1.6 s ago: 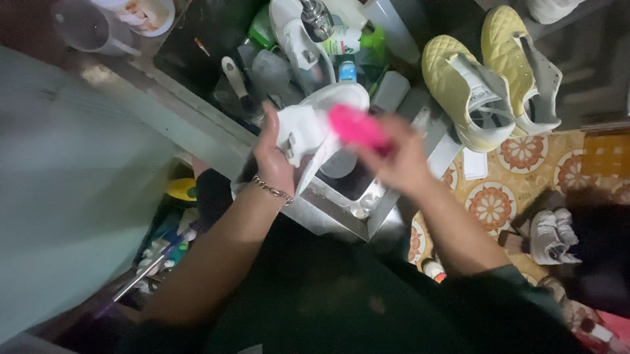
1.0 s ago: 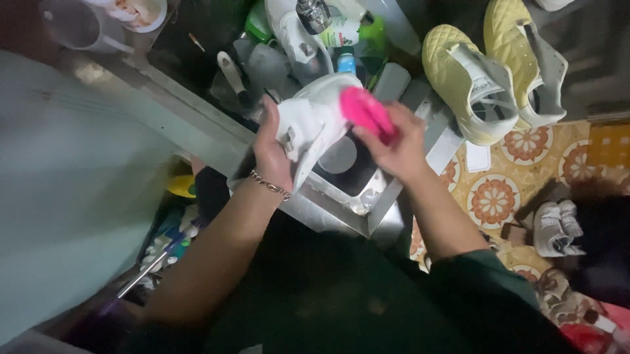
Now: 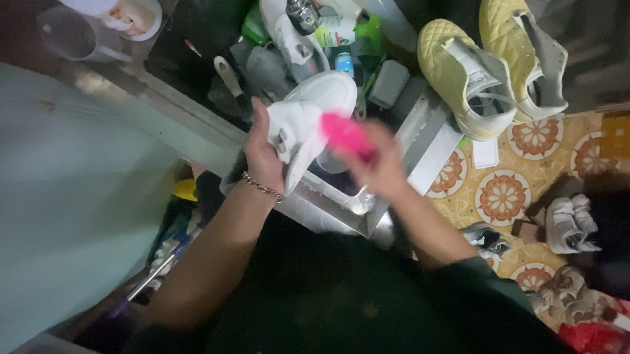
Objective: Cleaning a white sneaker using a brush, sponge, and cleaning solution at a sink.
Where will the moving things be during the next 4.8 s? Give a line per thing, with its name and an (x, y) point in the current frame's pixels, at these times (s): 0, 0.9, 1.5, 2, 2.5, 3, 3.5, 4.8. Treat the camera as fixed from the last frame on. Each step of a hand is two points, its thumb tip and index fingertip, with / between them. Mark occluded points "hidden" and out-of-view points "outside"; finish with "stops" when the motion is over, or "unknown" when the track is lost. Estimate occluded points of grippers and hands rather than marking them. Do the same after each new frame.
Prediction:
white sneaker: (300, 124) (297, 125) (304, 124) (290, 160) (295, 177) (295, 180) (297, 179) (307, 168)
pink scrub brush: (346, 136) (346, 96) (331, 132) (359, 155) (366, 165) (377, 153) (385, 146) (383, 139)
left hand: (261, 101)/(292, 91) (258, 102)/(286, 96) (272, 103)/(298, 106) (353, 192)/(350, 168) (357, 210)/(355, 181) (354, 214)/(352, 180) (354, 211)/(352, 172) (287, 154)/(320, 136)
right hand: (325, 152)/(340, 136) (330, 139)/(336, 117) (324, 139)/(334, 121) (345, 160)/(357, 148) (355, 175)/(359, 156) (364, 176)/(367, 158) (374, 173)/(376, 152) (349, 158)/(365, 146)

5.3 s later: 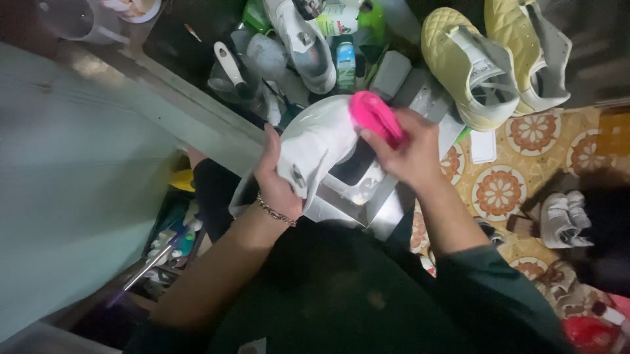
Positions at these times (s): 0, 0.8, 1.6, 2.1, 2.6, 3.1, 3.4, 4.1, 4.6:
white sneaker: (307, 149) (304, 151) (302, 146) (302, 148) (289, 123) (279, 148) (284, 147) (306, 175) (311, 179)
pink scrub brush: (376, 117) (374, 118) (370, 113) (370, 116) (379, 116) (365, 132) (355, 144) (335, 166) (355, 151)
left hand: (265, 134)/(295, 114) (266, 135)/(295, 116) (261, 123)/(297, 101) (257, 127)/(294, 104) (257, 112)/(290, 92) (287, 171)/(289, 139) (288, 179)/(282, 134) (322, 208)/(316, 154) (332, 205)/(323, 161)
right hand: (343, 144)/(356, 128) (350, 144)/(361, 130) (347, 143)/(358, 129) (344, 143)/(358, 132) (352, 136)/(368, 124) (322, 159)/(326, 155) (315, 162)/(320, 148) (322, 182)/(329, 157) (340, 177)/(345, 158)

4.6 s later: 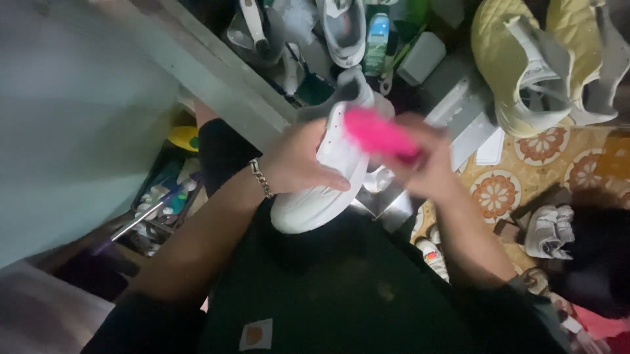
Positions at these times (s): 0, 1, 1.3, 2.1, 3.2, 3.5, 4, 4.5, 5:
white sneaker: (333, 157) (336, 161) (329, 145) (379, 37) (369, 32) (375, 21) (388, 2) (365, 42) outside
pink scrub brush: (381, 135) (390, 108) (397, 77) outside stops
left hand: (351, 189)/(347, 140) (349, 192)/(344, 141) (337, 165)/(335, 119) outside outside outside outside (345, 1)/(353, 6) (390, 12)/(369, 20)
right hand: (363, 160)/(372, 140) (364, 135)/(375, 116) (383, 93)/(400, 81) (383, 7)/outside outside outside outside outside outside

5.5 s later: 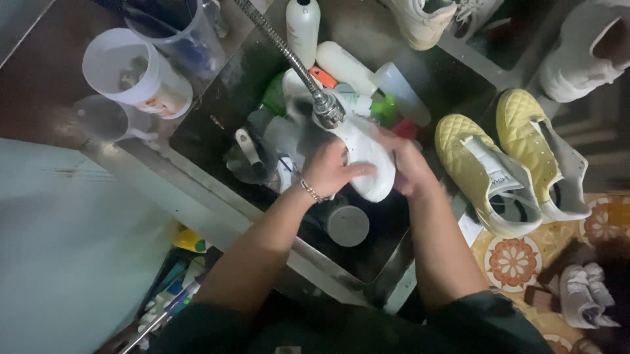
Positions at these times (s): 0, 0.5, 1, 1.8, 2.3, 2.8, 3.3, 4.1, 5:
white sneaker: (354, 148) (347, 135) (334, 153) (322, 155) (323, 154) (331, 150) (346, 135) (348, 126) (347, 117)
left hand: (376, 165)/(352, 159) (371, 153)/(358, 154) (348, 169)/(347, 156) (353, 155)/(350, 146) (348, 123)/(350, 142) (342, 119)/(342, 129) (341, 154)/(344, 142) (354, 119)/(348, 119) (350, 122)/(342, 126)
right hand: (370, 125)/(360, 133) (389, 132)/(397, 127) (377, 115)/(377, 109) (371, 84)/(355, 109) (361, 91)/(348, 119) (336, 108)/(338, 106) (357, 94)/(363, 100) (356, 91)/(364, 93) (344, 124)/(370, 97)

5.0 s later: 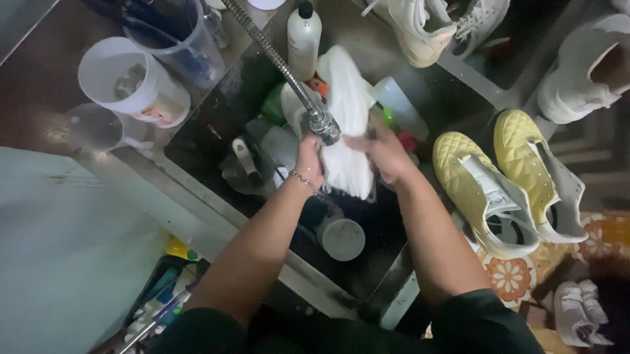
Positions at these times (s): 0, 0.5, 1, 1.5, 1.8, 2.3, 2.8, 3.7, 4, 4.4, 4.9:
white sneaker: (346, 126) (359, 135) (359, 143) (359, 144) (357, 145) (373, 131) (400, 132) (559, 343) (538, 297) hidden hidden
left hand: (349, 131)/(341, 134) (356, 148)/(343, 144) (350, 131)/(343, 137) (361, 118)/(342, 136) (357, 134)/(345, 148) (345, 156)/(344, 160) (347, 156)/(352, 153) (438, 255)/(454, 238) (330, 190)/(325, 186) (293, 186)/(292, 178) (275, 97)/(278, 72)
right hand: (344, 134)/(370, 108) (355, 124)/(382, 122) (357, 127)/(374, 128) (366, 123)/(362, 137) (349, 125)/(349, 136) (347, 158)/(408, 121) (356, 185)/(430, 162) outside (572, 344)/(564, 323) (459, 258)/(465, 252) (504, 237)/(480, 234)

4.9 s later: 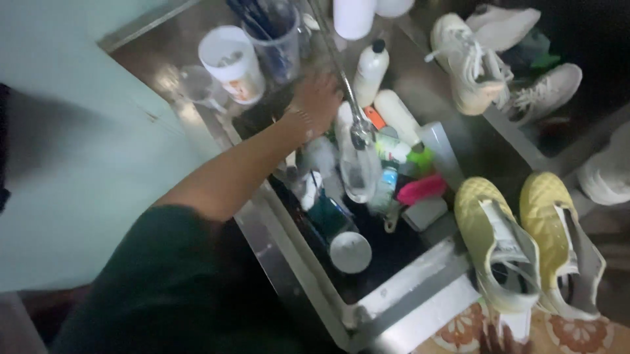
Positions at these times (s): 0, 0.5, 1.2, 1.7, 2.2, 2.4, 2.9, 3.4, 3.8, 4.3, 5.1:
white sneaker with grey lining: (356, 152) (356, 152) (356, 152) (356, 152) (356, 152) (356, 152) (356, 152) (356, 152) (356, 148) (381, 122) (380, 120)
thin blue paintbrush: hidden hidden hidden hidden hidden (337, 174) (381, 231) (395, 232) (359, 193) (391, 174) (427, 133)
left hand: (332, 109)/(342, 91) (329, 72)/(336, 52) (325, 99)/(347, 65) (240, 142)/(245, 140) (248, 143)/(250, 136) (238, 112)/(236, 101) (264, 80)/(213, 35) (252, 77)/(213, 28) (250, 82)/(205, 24) (249, 77)/(203, 26) (247, 80)/(209, 31)

